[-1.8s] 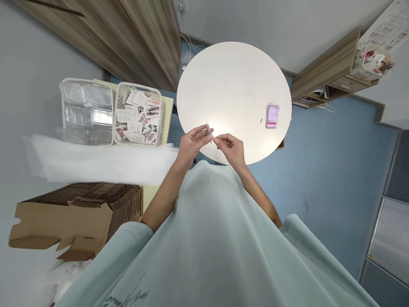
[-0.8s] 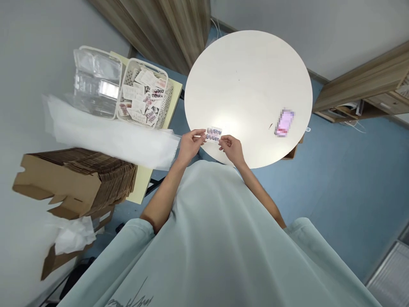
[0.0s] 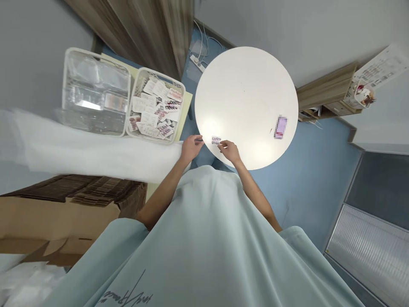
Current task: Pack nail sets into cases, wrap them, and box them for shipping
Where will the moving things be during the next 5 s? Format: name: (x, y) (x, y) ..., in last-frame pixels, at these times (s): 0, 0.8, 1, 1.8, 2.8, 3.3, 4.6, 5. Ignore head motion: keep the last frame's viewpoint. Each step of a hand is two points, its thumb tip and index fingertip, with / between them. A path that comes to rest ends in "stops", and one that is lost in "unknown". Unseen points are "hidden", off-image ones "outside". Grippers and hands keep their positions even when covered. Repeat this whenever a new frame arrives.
clear hinged plastic case: hidden (112, 127) (114, 127) (195, 143) (255, 153) (252, 158) (209, 155) (201, 155)
left hand: (203, 143)/(203, 139) (116, 130)/(112, 123) (112, 129)/(114, 126) (193, 138)/(189, 124) (263, 159)/(254, 143) (256, 163)/(248, 146) (208, 157)/(202, 147) (200, 157)/(193, 149)
right hand: (218, 145)/(218, 144) (164, 129)/(167, 127) (164, 130)/(167, 128) (199, 144)/(204, 145) (256, 161)/(256, 155) (257, 162)/(254, 158) (220, 143)/(221, 136) (219, 144)/(219, 138)

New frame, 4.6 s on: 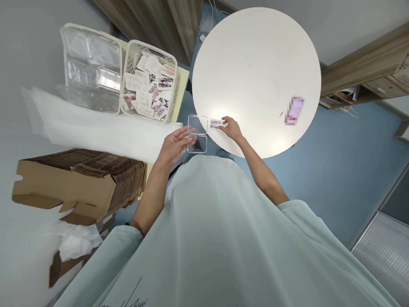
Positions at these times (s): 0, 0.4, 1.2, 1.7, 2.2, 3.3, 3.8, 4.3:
card of purple press-on nails: (216, 124) (215, 124) (250, 116) (241, 128) (233, 137) (228, 140) (231, 135) (231, 135)
clear hinged plastic case: (197, 136) (189, 136) (225, 125) (235, 126) (235, 130) (231, 132) stops
left hand: (195, 137)/(191, 127) (186, 138)/(182, 129) (222, 125)/(219, 116) (232, 124)/(230, 119) (231, 126)/(231, 122) (224, 129)/(226, 125) (224, 123)/(227, 124) (228, 128)/(228, 122)
right hand: (218, 126)/(220, 120) (219, 129)/(219, 122) (254, 118)/(256, 116) (245, 129)/(247, 125) (238, 136)/(238, 132) (247, 110)/(246, 114) (238, 143)/(241, 139) (235, 146)/(240, 143)

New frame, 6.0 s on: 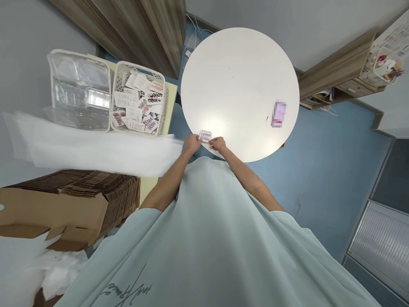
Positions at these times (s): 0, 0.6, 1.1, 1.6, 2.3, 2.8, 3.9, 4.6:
white foam wrapping sheet: (95, 152) (95, 152) (95, 152) (95, 152) (87, 148) (65, 149) (221, 116) (230, 107)
left hand: (201, 139)/(200, 137) (190, 144)/(193, 139) (146, 142)/(148, 135) (125, 153)/(118, 145) (123, 157)/(129, 153) (112, 163)/(120, 162) (224, 124)/(219, 122) (216, 122)/(213, 120)
right hand: (209, 142)/(210, 143) (207, 143)/(208, 142) (173, 134)/(175, 134) (146, 136)/(145, 135) (139, 144)/(138, 143) (121, 151)/(130, 142) (252, 122)/(248, 131) (246, 125)/(247, 129)

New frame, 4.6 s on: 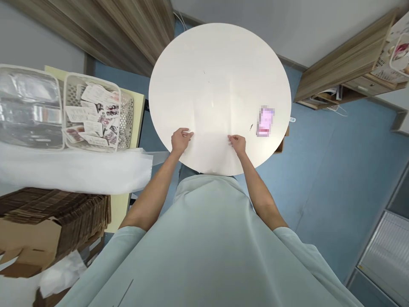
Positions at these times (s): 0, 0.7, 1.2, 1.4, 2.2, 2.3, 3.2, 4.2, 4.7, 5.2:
card of purple press-on nails: hidden (184, 148) (208, 152) (208, 152) hidden hidden hidden hidden hidden hidden
clear hinged plastic case: hidden (185, 148) (208, 152) (208, 152) hidden hidden hidden hidden hidden hidden
white foam wrapping sheet: (212, 115) (213, 116) (214, 117) (215, 118) (207, 116) (207, 116) (206, 117) (209, 118) (203, 118) (203, 114)
left hand: (192, 134)/(189, 131) (184, 156)/(184, 143) (205, 158)/(208, 147) (205, 159)/(208, 147) (200, 154)/(201, 146) (198, 151)/(199, 150) (199, 153)/(200, 155) (209, 160)/(212, 148) (207, 156)/(209, 148) (201, 144)/(200, 144)
right hand: (228, 135)/(229, 140) (231, 143)/(235, 141) (229, 155)/(231, 156) (229, 156)/(230, 159) (203, 157)/(203, 159) (202, 157)/(202, 159) (212, 152)/(213, 153) (212, 150)/(214, 155) (215, 153)/(210, 147) (211, 142)/(212, 145)

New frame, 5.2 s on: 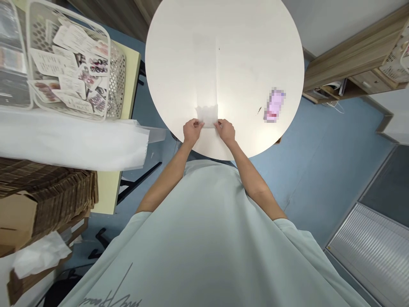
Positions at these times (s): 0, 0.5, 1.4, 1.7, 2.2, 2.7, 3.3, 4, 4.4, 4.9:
white foam wrapping sheet: (206, 90) (207, 87) (209, 102) (209, 100) (210, 99) (209, 117) (208, 113) (208, 114) (209, 128) (209, 123)
left hand: (203, 123)/(202, 124) (208, 119)/(207, 112) (207, 136)/(206, 129) (206, 126)/(201, 128) (210, 121)/(212, 112) (209, 147)/(212, 133) (206, 130)/(203, 130) (208, 131)/(210, 124) (204, 146)/(208, 137) (207, 126)/(202, 126)
right hand: (215, 122)/(215, 126) (214, 119)/(209, 116) (214, 135)/(212, 128) (215, 123)/(215, 124) (214, 120)/(210, 113) (214, 145)/(211, 133) (213, 126)/(213, 122) (211, 134)/(209, 124) (211, 146)/(210, 138) (213, 122)/(215, 118)

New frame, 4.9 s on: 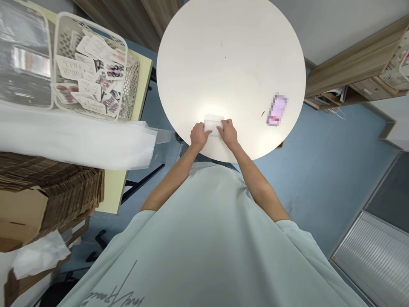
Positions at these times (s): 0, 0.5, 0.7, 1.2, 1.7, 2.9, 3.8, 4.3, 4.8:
white foam wrapping sheet: (213, 125) (212, 127) (210, 131) (184, 117) (179, 111) stops
flat brown cardboard box blank: (21, 217) (21, 217) (21, 217) (21, 217) (21, 217) (21, 217) outside outside outside
left hand: (212, 129)/(207, 128) (208, 132)/(203, 125) (205, 132)/(199, 126) (181, 112)/(179, 112) (172, 112)/(176, 111) (73, 202)/(86, 188) (30, 212)/(54, 202) (7, 229)/(31, 212) outside
right hand: (218, 125)/(219, 121) (214, 133)/(215, 127) (214, 133)/(216, 135) (189, 118)/(193, 121) (187, 122)/(187, 123) (143, 174)/(149, 170) (58, 213)/(45, 199) (90, 200)/(83, 192) outside

